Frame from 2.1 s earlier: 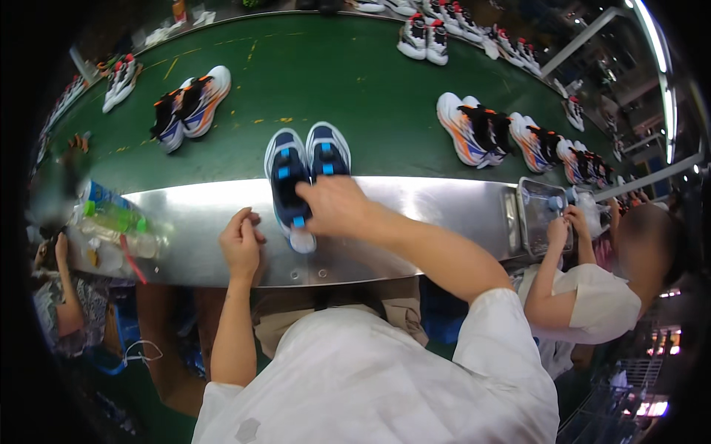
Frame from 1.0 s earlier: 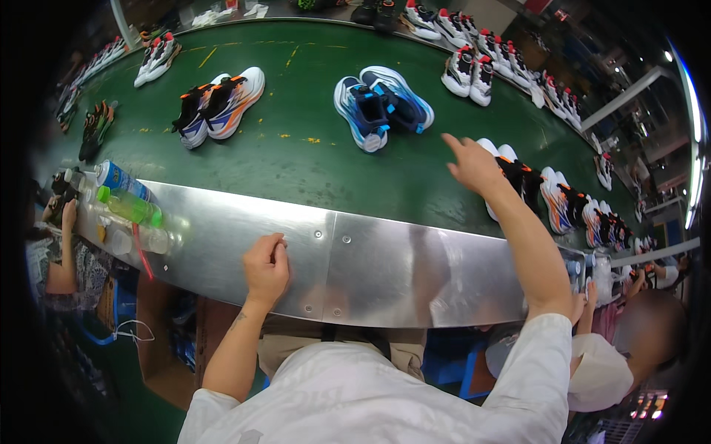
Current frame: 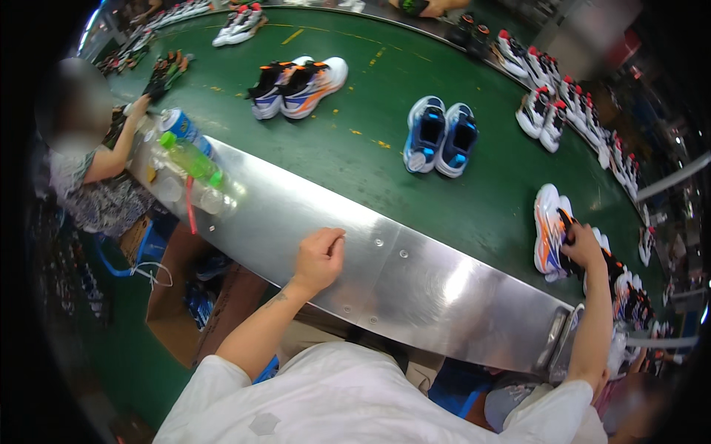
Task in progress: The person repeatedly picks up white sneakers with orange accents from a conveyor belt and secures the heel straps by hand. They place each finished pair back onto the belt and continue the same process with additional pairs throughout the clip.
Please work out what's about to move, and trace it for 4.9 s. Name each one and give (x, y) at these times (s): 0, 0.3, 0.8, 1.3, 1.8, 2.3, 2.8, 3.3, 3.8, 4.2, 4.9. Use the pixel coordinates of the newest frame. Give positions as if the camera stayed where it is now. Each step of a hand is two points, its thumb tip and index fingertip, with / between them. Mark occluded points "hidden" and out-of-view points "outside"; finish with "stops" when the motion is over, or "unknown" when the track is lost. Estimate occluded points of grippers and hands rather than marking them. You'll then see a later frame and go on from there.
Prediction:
white sneaker with orange accents: (549, 231) (543, 230) (518, 249) (444, 265) (431, 330) (437, 327) (440, 323) (441, 330) (444, 334) (440, 332) (445, 336)
white sneaker with orange accents: (568, 228) (566, 228) (540, 235) (497, 297) (523, 323) stops
left hand: (340, 239)/(344, 233) (346, 238)/(350, 232) (349, 236)/(353, 230) (454, 286)/(432, 265) (419, 321)/(416, 315) (425, 326)/(425, 307) (447, 344)/(463, 336) (436, 324)/(439, 303) (431, 326)/(433, 310) (422, 330)/(427, 319) (426, 332)/(437, 307)
right hand: (565, 250)/(572, 237) (556, 274)/(562, 253) (529, 259)/(532, 249) (480, 340)/(483, 305) (439, 342)/(437, 318) (447, 336)/(444, 310) (459, 343)/(473, 308) (453, 335)/(462, 323) (440, 343)/(455, 328) (438, 346)/(453, 336) (441, 349)/(455, 335)

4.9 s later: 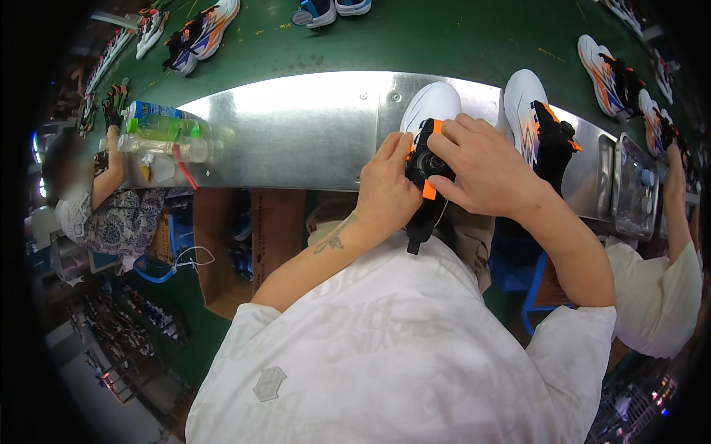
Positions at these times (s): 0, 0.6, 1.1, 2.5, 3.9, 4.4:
white sneaker with orange accents: (429, 161) (430, 162) (432, 159) (343, 114) stops
white sneaker with orange accents: (539, 131) (539, 131) (539, 131) (463, 164) (475, 167) (476, 164)
left hand: (416, 170)/(414, 136) (421, 174)/(415, 137) (419, 171)/(417, 141) (449, 175)/(449, 160) (456, 178)/(453, 161) (456, 177)/(450, 161)
right hand: (426, 175)/(440, 155) (429, 178)/(441, 157) (414, 169)/(451, 170) (453, 163)/(463, 155) (464, 175)/(490, 178) (459, 169)/(487, 189)

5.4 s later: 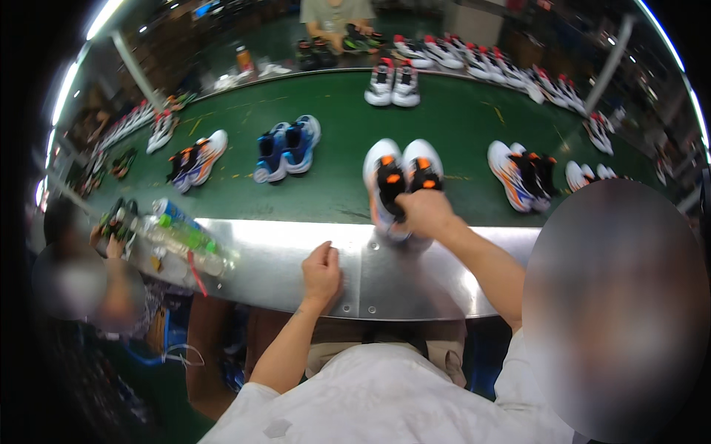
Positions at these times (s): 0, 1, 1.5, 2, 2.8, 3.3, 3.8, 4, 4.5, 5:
white sneaker with orange accents: (386, 188) (368, 171) stops
white sneaker with orange accents: (423, 184) (395, 182) stops
white sneaker with orange accents: (510, 175) (473, 227) (416, 250) (404, 297) stops
white sneaker with orange accents: (537, 176) (504, 214) (457, 277) (448, 271) stops
left hand: (332, 250)/(330, 242) (355, 250)/(352, 243) (411, 265)/(404, 265) (391, 323)/(389, 300) (404, 304)/(408, 264) (390, 305)/(387, 279) stops
right hand: (396, 230)/(404, 212) (497, 243)/(499, 222) (464, 314)/(463, 284) (411, 317)/(387, 290) (438, 323)/(435, 287) (407, 309)/(421, 297) (400, 304)/(418, 292) (400, 305)/(416, 292) (398, 304)/(415, 288) (409, 309)/(420, 294)

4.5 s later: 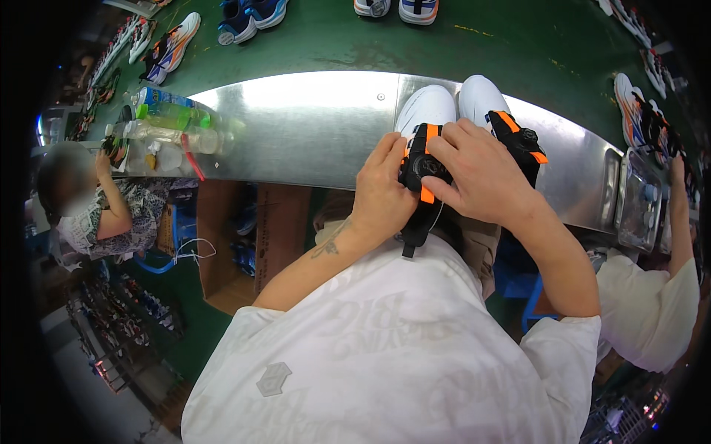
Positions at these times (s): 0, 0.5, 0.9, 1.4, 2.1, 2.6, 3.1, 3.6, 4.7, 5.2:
white sneaker with orange accents: (423, 164) (423, 164) (426, 165) (425, 165) (427, 162) (340, 113) (335, 117) stops
white sneaker with orange accents: (502, 133) (502, 133) (502, 133) (502, 133) (502, 133) (520, 155) (446, 157) (454, 162) (460, 154) (466, 157)
left hand: (410, 176)/(407, 140) (412, 174)/(409, 138) (421, 177)/(413, 140) (419, 176)/(412, 141) (421, 174)/(411, 148) (332, 135)/(328, 117) (416, 166)/(408, 157) (443, 157)/(434, 147) (438, 159)/(437, 147) (441, 167)/(439, 123)
right hand: (417, 176)/(441, 156) (431, 182)/(446, 164) (433, 181)/(439, 163) (433, 180)/(441, 162) (415, 157)/(446, 183) (516, 170)/(505, 144) (434, 159)/(420, 139) (442, 152)/(448, 139) (442, 157)/(464, 151) (447, 163)/(464, 151)

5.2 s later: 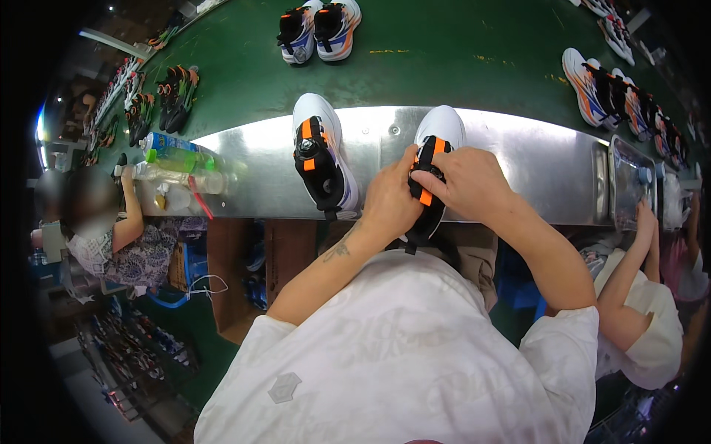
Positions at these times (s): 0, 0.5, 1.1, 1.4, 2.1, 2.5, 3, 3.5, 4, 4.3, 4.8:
white sneaker with orange accents: (322, 155) (322, 155) (322, 155) (322, 155) (332, 152) (397, 62) (391, 25) stops
white sneaker with orange accents: (432, 175) (432, 176) (435, 169) (434, 166) (377, 137) (442, 56) (438, 23) stops
white sneaker with orange accents: (582, 85) (582, 85) (582, 85) (582, 85) (582, 85) (582, 85) (579, 81) (541, 83) (446, 129) (444, 128) (430, 192)
white sneaker with orange accents: (604, 91) (604, 91) (604, 91) (604, 91) (604, 91) (604, 91) (604, 81) (576, 113) (523, 163) (528, 165) (540, 163)
left hand: (422, 189)/(415, 148) (422, 188)/(418, 145) (420, 190)/(413, 150) (416, 184)/(416, 145) (316, 155)/(315, 144) (336, 143)/(338, 138) (341, 150)/(340, 145) (345, 145)/(343, 139) (445, 149)/(424, 153) (441, 135)/(426, 145) (405, 196)/(405, 195)
right hand: (425, 184)/(440, 171) (420, 180)/(440, 169) (414, 183)/(445, 187) (399, 251)/(415, 227) (371, 211)/(359, 184) (419, 108)/(424, 85) (575, 90)/(575, 81) (536, 118)/(544, 110) (514, 212)/(503, 159) (503, 183)/(498, 139) (427, 200)/(409, 186)

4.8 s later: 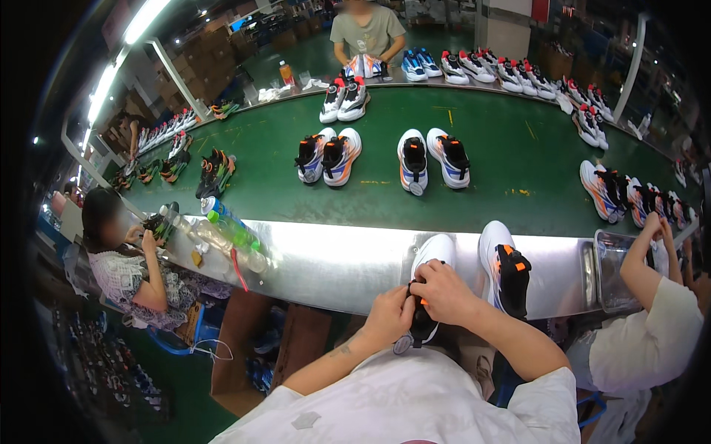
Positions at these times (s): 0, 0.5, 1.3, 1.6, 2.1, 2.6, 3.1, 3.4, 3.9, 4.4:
left hand: (410, 297)/(410, 297) (429, 306)/(447, 294) (411, 305)/(415, 281) (410, 305)/(417, 282) (413, 310)/(418, 284) (416, 307)/(421, 282) (421, 307)/(424, 282) (418, 310)/(422, 283) (422, 303)/(423, 284) (422, 303)/(425, 283)
right hand: (427, 301)/(414, 290) (440, 313)/(453, 277) (422, 299)/(428, 290) (418, 300)/(432, 288) (433, 306)/(445, 294) (431, 305)/(442, 294) (429, 308)/(441, 294) (422, 304)/(451, 307) (443, 300)/(455, 271) (443, 320)/(436, 283)

